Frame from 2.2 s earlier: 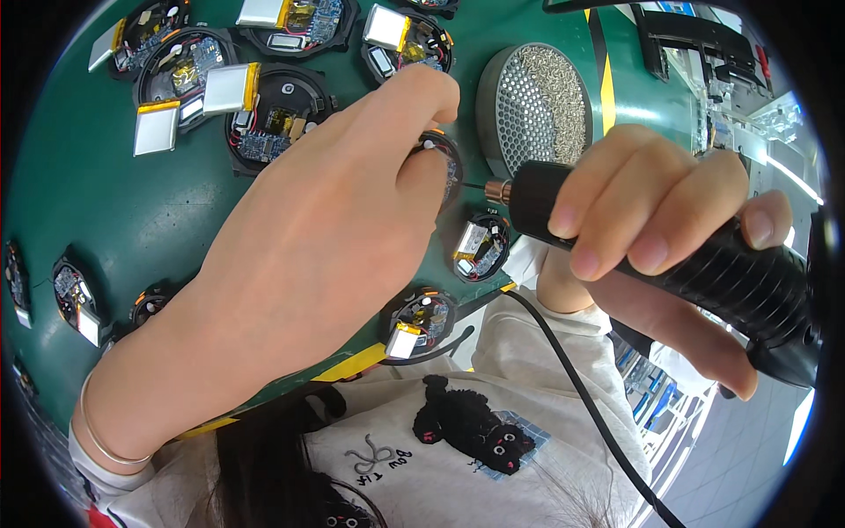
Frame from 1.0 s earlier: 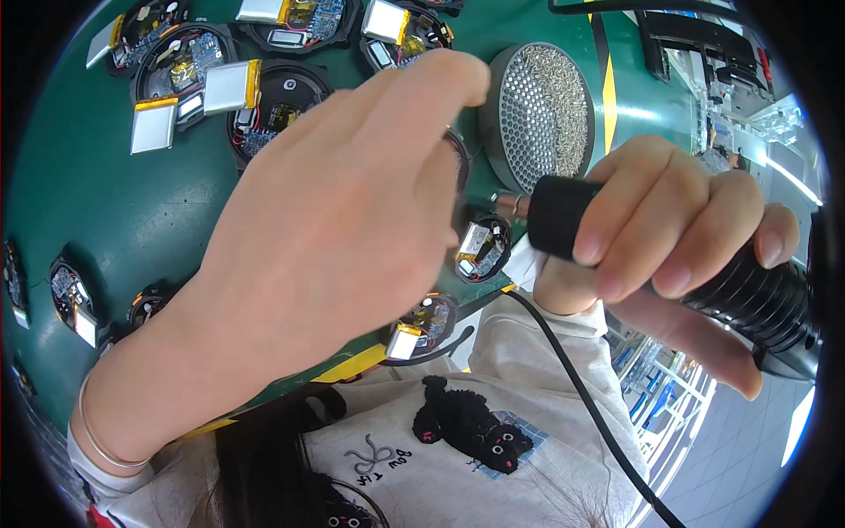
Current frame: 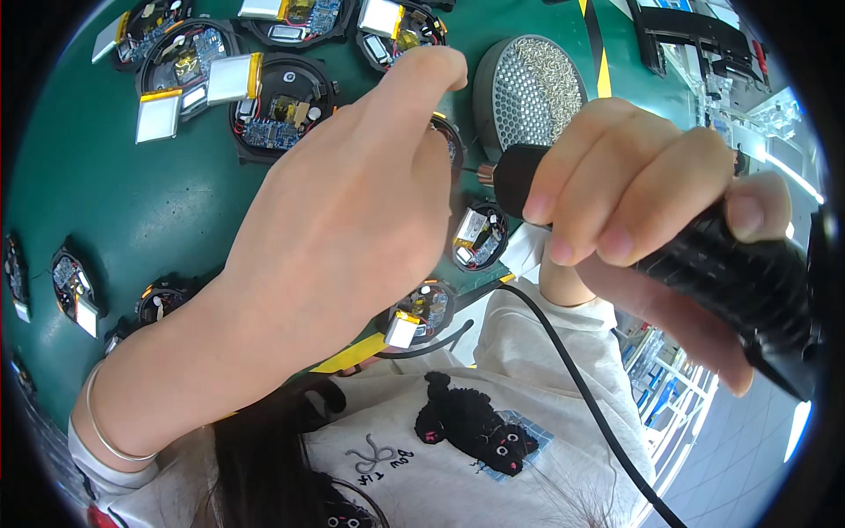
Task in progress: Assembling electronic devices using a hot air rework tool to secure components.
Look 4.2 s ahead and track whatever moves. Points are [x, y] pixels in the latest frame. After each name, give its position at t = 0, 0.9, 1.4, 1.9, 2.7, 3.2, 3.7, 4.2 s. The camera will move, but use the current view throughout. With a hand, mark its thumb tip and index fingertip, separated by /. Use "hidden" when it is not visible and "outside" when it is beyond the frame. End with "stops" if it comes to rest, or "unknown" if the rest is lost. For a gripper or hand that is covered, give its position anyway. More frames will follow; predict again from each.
black electric screwdriver: [667, 238] [654, 169] [673, 182] [669, 209] [644, 247] [628, 241] [643, 219] [670, 150]
round black device with battery: [445, 148] [408, 187] [408, 187] [435, 178] hidden hidden hidden hidden
left hand: [412, 207]/[427, 149] [412, 207]/[420, 167] [403, 194]/[422, 174] [394, 216]/[481, 111] [417, 224]/[462, 135] [418, 194]/[479, 145] [415, 218]/[466, 147] [431, 189]/[471, 130]
right hand: [713, 397]/[775, 215] [761, 303]/[758, 126] [782, 285]/[762, 161] [731, 385]/[788, 186] [688, 422]/[760, 237] [693, 409]/[718, 225] [705, 386]/[719, 212] [757, 293]/[734, 121]

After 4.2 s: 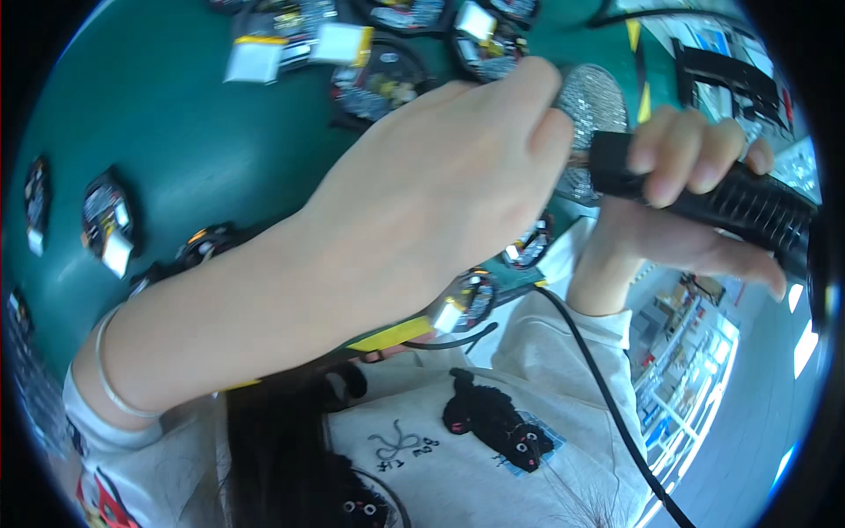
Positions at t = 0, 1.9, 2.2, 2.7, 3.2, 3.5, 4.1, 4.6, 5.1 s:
black electric screwdriver: [706, 191] [695, 129] [699, 131] [702, 135] [694, 130] [694, 116] [691, 129] [688, 126] [685, 124]
round black device with battery: hidden [46, 190] [26, 205] hidden hidden hidden hidden hidden hidden
round black device with battery: hidden hidden hidden hidden hidden hidden [137, 156] [48, 206] [48, 206]
round black device with battery: hidden hidden hidden hidden hidden hidden hidden [359, 82] [176, 152]
right hand: [764, 330]/[764, 173] [740, 167]/[720, 114] [745, 167]/[726, 115] [742, 181]/[732, 123] [738, 170]/[727, 115] [736, 157]/[725, 104] [732, 162]/[720, 118] [730, 153]/[720, 115] [727, 150]/[711, 106]

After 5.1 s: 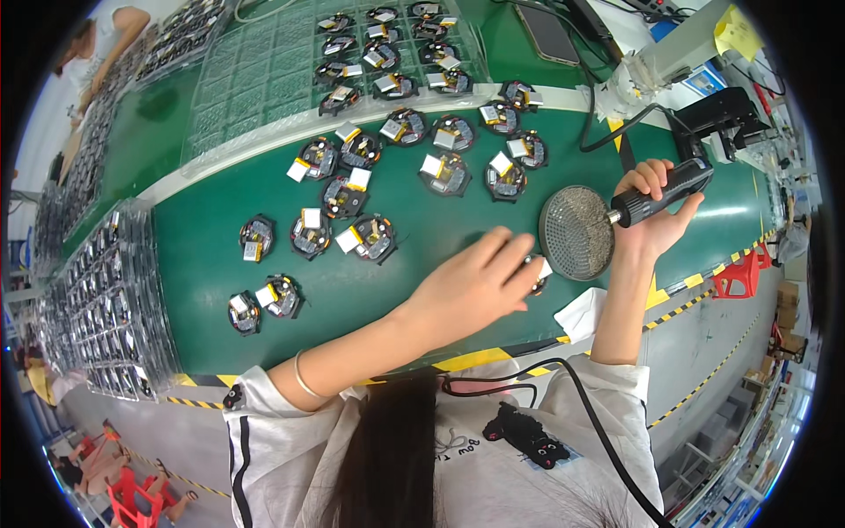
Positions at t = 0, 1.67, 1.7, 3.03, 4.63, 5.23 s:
black electric screwdriver: [660, 191] [652, 191] [652, 189] [684, 149] hidden [666, 181]
left hand: [509, 311]/[537, 261] [288, 376]/[283, 368] [296, 400]/[294, 397] [289, 384]/[296, 386] [292, 330]/[283, 334] [261, 341]/[262, 349]
right hand: [703, 194]/[671, 167] [693, 187]/[662, 166] [694, 187]/[662, 165] [698, 174]/[676, 171] unknown

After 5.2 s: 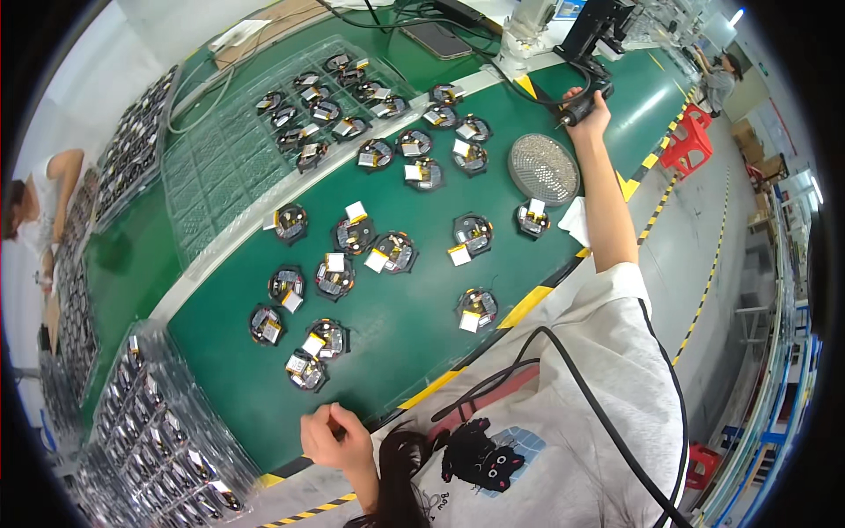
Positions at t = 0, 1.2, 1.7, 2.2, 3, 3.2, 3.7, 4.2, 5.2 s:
black electric screwdriver: [581, 103] [572, 96] [626, 89] [652, 87] [607, 101] [595, 104] [582, 109] [586, 120] [567, 133]
round black device with battery: [532, 219] [532, 219] [492, 211] [477, 230] [493, 223] [494, 224] [501, 219] [502, 216] [507, 208]
white cloth: [576, 220] [592, 212] [596, 224] [595, 224] [584, 208] [584, 208] hidden hidden hidden
left hand: [327, 403]/[331, 411] [591, 284]/[591, 244] [526, 237]/[526, 218] [587, 275]/[585, 228] [524, 222]/[501, 197] [514, 226]/[489, 192] [508, 232]/[498, 196] [508, 234]/[497, 214] [503, 226]/[495, 210]
right hand: [597, 91]/[580, 91] [590, 77]/[584, 80] [677, 91]/[635, 60] [708, 83]/[668, 57] [671, 123]/[611, 44] [654, 126]/[589, 52] [645, 123]/[578, 57] [670, 137]/[601, 57] [638, 149]/[548, 71]

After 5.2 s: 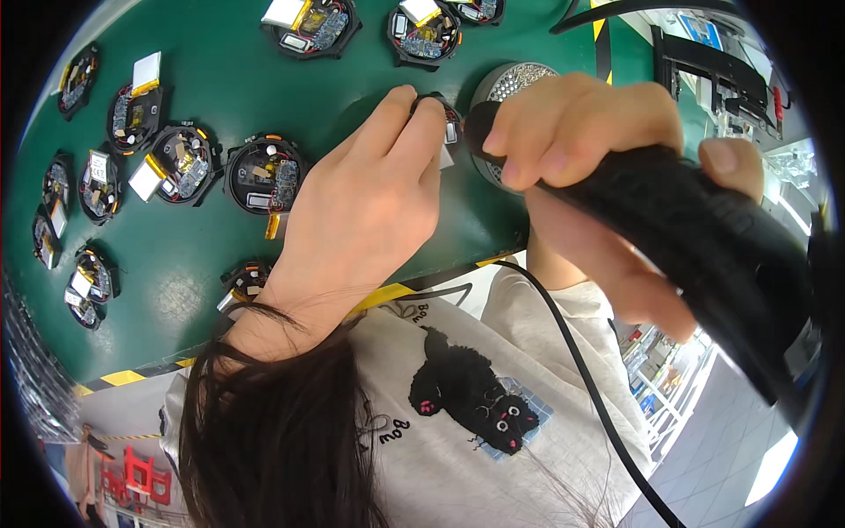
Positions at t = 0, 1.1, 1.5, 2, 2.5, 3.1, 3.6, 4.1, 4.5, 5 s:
black electric screwdriver: [660, 211] [665, 150] [669, 196] [660, 191] [665, 218] [666, 223] [662, 207] [667, 176] [672, 160] [669, 160]
round black device with battery: [440, 125] [419, 133] [426, 131] [429, 132] [428, 129] [428, 127] [424, 128] [428, 130] [423, 129] [419, 129]
left hand: [410, 167]/[414, 136] [409, 174]/[432, 130] [418, 174]/[423, 132] [420, 175]/[424, 131] [419, 174]/[423, 130] [419, 173]/[421, 125] [418, 168]/[428, 125] [419, 172]/[433, 129] unknown
right hand: [690, 358]/[789, 163] [728, 274]/[750, 108] [703, 351]/[781, 204] [700, 343]/[789, 186] [690, 350]/[772, 167] [673, 359]/[771, 210] [672, 340]/[774, 221] [720, 297]/[762, 161] [732, 287]/[763, 124] [716, 294]/[754, 135]

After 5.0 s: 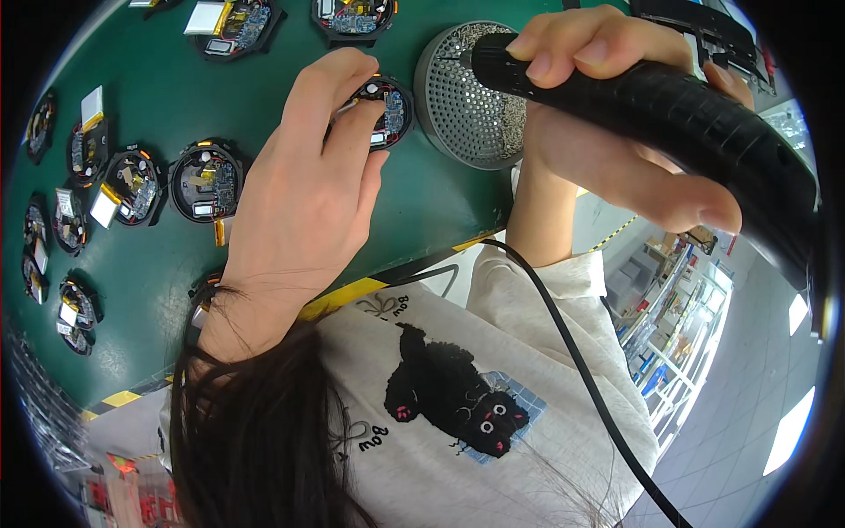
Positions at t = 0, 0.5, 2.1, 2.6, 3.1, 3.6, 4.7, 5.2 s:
black electric screwdriver: [654, 106] [641, 133] [633, 165] [662, 147] [662, 150] [655, 189] [569, 0] hidden
round black device with battery: [380, 112] [376, 109] [371, 114] [382, 114] [387, 115] [365, 126] [321, 92] [321, 92]
left hand: [367, 160]/[375, 110] [370, 155]/[370, 110] [386, 144]/[379, 88] [390, 145]/[376, 89] [387, 151]/[384, 93] [376, 156]/[364, 94] outside [142, 303]/[126, 293]

